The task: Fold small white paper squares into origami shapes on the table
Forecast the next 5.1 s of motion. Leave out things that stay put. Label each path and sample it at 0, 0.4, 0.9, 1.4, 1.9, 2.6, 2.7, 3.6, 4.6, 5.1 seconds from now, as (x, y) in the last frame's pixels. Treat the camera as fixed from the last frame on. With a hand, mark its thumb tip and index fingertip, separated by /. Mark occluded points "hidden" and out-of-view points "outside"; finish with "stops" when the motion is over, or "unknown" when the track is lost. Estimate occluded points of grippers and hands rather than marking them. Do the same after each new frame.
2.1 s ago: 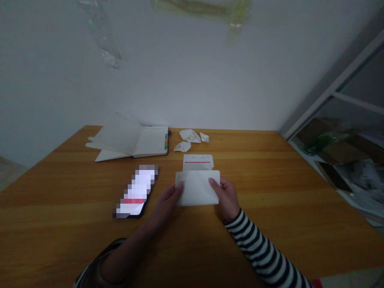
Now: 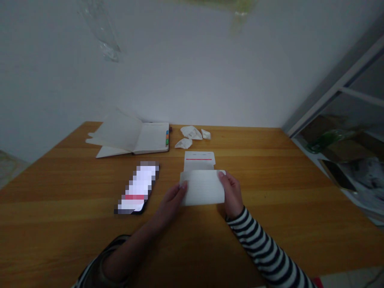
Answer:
white sheet of notepaper: (203, 187) (201, 186) (201, 185) (200, 184) (201, 185) (202, 187) (202, 187) (202, 186) (203, 186) (198, 199)
right hand: (220, 173)/(214, 177) (218, 174)/(213, 171) (221, 174)/(219, 164) (217, 175)/(215, 181) (218, 175)/(220, 183) (218, 175)/(220, 181) (219, 175)/(221, 181) (219, 175)/(225, 166) (220, 175)/(222, 169) (210, 194)/(205, 180)

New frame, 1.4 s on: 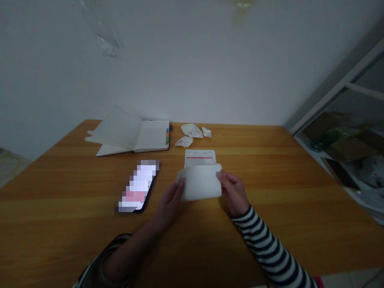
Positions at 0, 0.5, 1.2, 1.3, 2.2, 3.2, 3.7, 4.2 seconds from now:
white sheet of notepaper: (200, 182) (202, 184) (203, 185) (203, 185) (203, 184) (204, 185) (198, 197) (194, 202)
left hand: (187, 180)/(190, 184) (189, 181)/(193, 186) (192, 184)/(195, 190) (191, 183)/(194, 189) (192, 180)/(196, 186) (192, 183)/(195, 188) (189, 187)/(190, 196) (186, 183)/(188, 178)
right hand: (218, 174)/(216, 179) (219, 173)/(221, 181) (219, 173)/(221, 179) (220, 173)/(222, 179) (220, 174)/(226, 164) (221, 173)/(223, 168) (211, 193)/(206, 178) (199, 195)/(200, 200)

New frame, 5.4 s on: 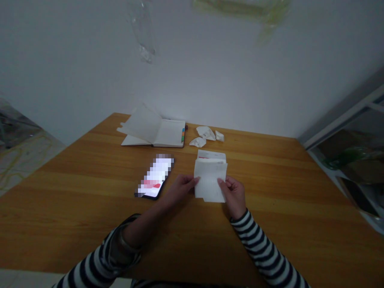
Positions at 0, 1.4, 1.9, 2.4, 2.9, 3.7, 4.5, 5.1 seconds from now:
white sheet of notepaper: (211, 181) (203, 187) (206, 191) (204, 189) (212, 179) (208, 174) stops
left hand: (203, 180)/(200, 189) (191, 164)/(195, 173) (197, 186)/(193, 160) (193, 168)/(195, 167) (199, 183)/(205, 175) (200, 174)/(199, 165) (198, 172)/(202, 172) (199, 172)/(201, 172)
right hand: (218, 180)/(215, 181) (213, 185)/(211, 191) (214, 187)/(212, 194) (212, 187)/(210, 192) (222, 179)/(220, 169) (212, 182)/(213, 186) (215, 181)/(223, 170) (214, 182)/(213, 175)

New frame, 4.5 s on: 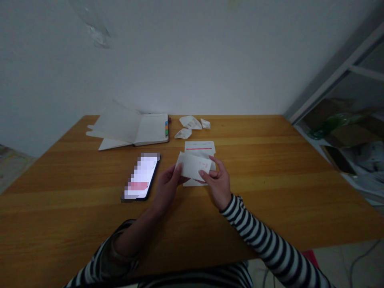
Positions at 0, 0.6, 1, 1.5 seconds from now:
left hand: (182, 166)/(189, 165) (182, 165)/(188, 165) (186, 166)/(189, 173) (188, 170)/(187, 187)
right hand: (201, 172)/(210, 159) (200, 173)/(200, 166) (201, 173)/(200, 169) (200, 171)/(197, 176)

